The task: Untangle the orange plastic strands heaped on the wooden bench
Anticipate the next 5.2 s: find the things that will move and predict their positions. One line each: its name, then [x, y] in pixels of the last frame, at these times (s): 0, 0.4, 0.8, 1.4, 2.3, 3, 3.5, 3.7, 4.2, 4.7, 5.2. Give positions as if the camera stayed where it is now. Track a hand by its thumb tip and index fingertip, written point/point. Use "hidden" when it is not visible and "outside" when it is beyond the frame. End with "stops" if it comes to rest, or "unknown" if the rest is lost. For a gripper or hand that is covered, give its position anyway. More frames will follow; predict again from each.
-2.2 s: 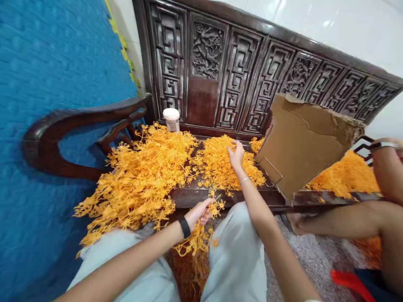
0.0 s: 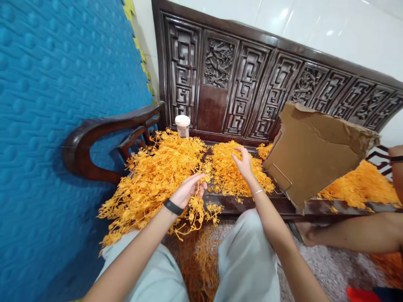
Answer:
branched orange plastic strand: [198, 211] [198, 208] [197, 207] [206, 199] [208, 207] [204, 208] [201, 202] [203, 203] [207, 194] [210, 210] [210, 207]
left hand: [205, 175]/[208, 177] [204, 174]/[207, 179] [207, 177]/[207, 181] [215, 169]/[216, 171] [220, 175]/[214, 182] [206, 176]/[211, 173] [201, 171]/[204, 170] [206, 172]/[207, 175] [207, 164]/[208, 168] [213, 182]/[214, 190] [216, 179]/[213, 182]
right hand: [232, 154]/[233, 150] [206, 174]/[205, 173] [212, 168]/[214, 171] [221, 158]/[222, 161] [252, 143]/[250, 145] [229, 152]/[228, 153] [208, 173]/[208, 175] [211, 170]/[211, 172] [212, 162]/[214, 167] [257, 146]/[257, 148] [227, 155]/[226, 160]

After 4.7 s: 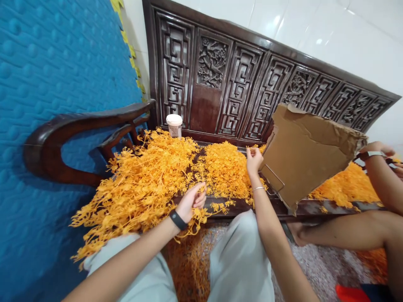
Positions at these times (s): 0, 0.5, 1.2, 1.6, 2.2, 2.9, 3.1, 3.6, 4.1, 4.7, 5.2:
branched orange plastic strand: [200, 215] [200, 212] [198, 204] [197, 204] [197, 206] [194, 209] [194, 205] [192, 203] [195, 202] [197, 203] [199, 196]
left hand: [204, 184]/[205, 193] [207, 181]/[204, 185] [201, 175]/[200, 181] [200, 176]/[198, 178] [197, 175]/[193, 186] [193, 180]/[199, 177] [190, 178]/[196, 174] [185, 175]/[191, 175] [187, 175]/[193, 174] [191, 175]/[196, 175] [191, 167]/[192, 167]
right hand: [250, 147]/[250, 149] [219, 156]/[218, 161] [202, 177]/[202, 177] [201, 177]/[201, 178] [219, 158]/[217, 161] [225, 157]/[226, 152] [210, 169]/[207, 174] [206, 179]/[204, 183] [202, 180]/[203, 187] [205, 178]/[206, 179] [201, 170]/[201, 172]

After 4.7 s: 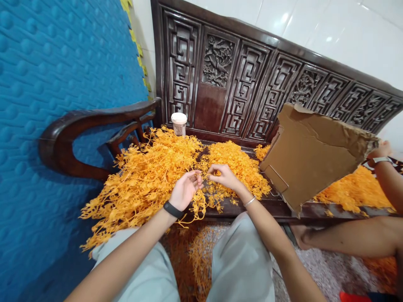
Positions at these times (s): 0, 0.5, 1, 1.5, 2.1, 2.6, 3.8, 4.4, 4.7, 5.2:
branched orange plastic strand: [200, 200] [202, 194] [195, 216] [196, 211] [193, 203] [195, 195] [196, 212] [198, 202] [199, 194] [199, 189]
left hand: [195, 172]/[200, 172] [195, 164]/[196, 165] [195, 187]/[196, 191] [188, 180]/[195, 182] [183, 176]/[186, 169] [193, 177]/[198, 173] [193, 178]/[192, 187] [194, 172]/[192, 179] [194, 167]/[193, 173] [195, 162]/[194, 168]
right hand: [208, 176]/[209, 177] [205, 168]/[205, 170] [247, 151]/[245, 150] [233, 155]/[236, 147] [198, 195]/[197, 194] [198, 181]/[201, 180] [199, 181]/[202, 183] [200, 171]/[203, 174] [201, 166]/[204, 169] [202, 160]/[204, 165]

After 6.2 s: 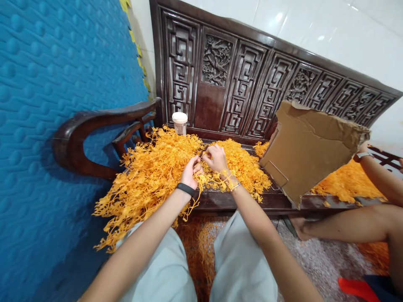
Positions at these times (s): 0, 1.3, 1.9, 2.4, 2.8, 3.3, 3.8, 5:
branched orange plastic strand: [203, 182] [203, 179] [204, 206] [203, 210] [198, 174] [200, 182] [221, 182] [219, 165]
left hand: [199, 155]/[198, 162] [198, 150]/[199, 159] [197, 176]/[197, 185] [201, 177]/[203, 187] [194, 141]/[203, 144] [188, 154]/[199, 153] [192, 157]/[205, 153] [192, 170]/[216, 168]
right hand: [205, 154]/[207, 158] [205, 150]/[206, 154] [239, 145]/[238, 147] [240, 152]/[242, 148] [230, 154]/[234, 147] [217, 166]/[208, 166] [220, 177]/[213, 171] [235, 157]/[232, 156]

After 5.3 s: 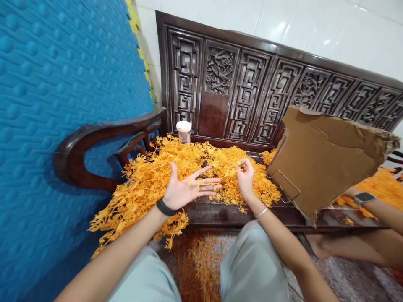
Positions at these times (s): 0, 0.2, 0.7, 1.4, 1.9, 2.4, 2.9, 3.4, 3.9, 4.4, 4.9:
branched orange plastic strand: [222, 169] [235, 155] [208, 209] [206, 183] [196, 174] [208, 198] [209, 171] [228, 167] [223, 190] [215, 222] [219, 194]
left hand: [175, 162]/[214, 167] [194, 171]/[225, 185] [208, 176]/[231, 199] [214, 186]/[218, 190] [198, 171]/[199, 180] [208, 177]/[204, 185] [219, 177]/[218, 186] unknown
right hand: [236, 168]/[239, 166] [235, 166]/[240, 165] [226, 173]/[230, 174] [224, 172]/[227, 158] [213, 189]/[209, 190] [214, 188]/[214, 185] [235, 164]/[237, 169] [258, 142]/[256, 147] [245, 151]/[245, 156] [233, 159]/[230, 163] [226, 184]/[223, 181]

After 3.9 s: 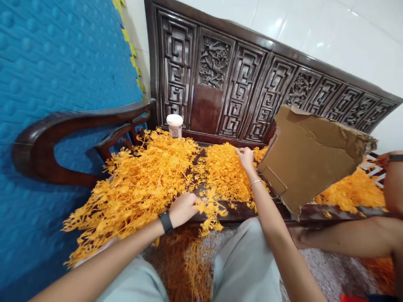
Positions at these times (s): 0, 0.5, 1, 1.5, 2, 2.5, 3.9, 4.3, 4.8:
branched orange plastic strand: [213, 188] [203, 220] [209, 192] [204, 196] [193, 182] [186, 185] [204, 217] [185, 184] [185, 183]
right hand: [237, 149]/[237, 154] [225, 157]/[221, 161] [216, 181]/[214, 178] [203, 184]/[201, 181] [207, 161]/[206, 162] [206, 185]/[202, 180] [241, 150]/[242, 147] [216, 153]/[215, 154] [202, 178]/[201, 175]

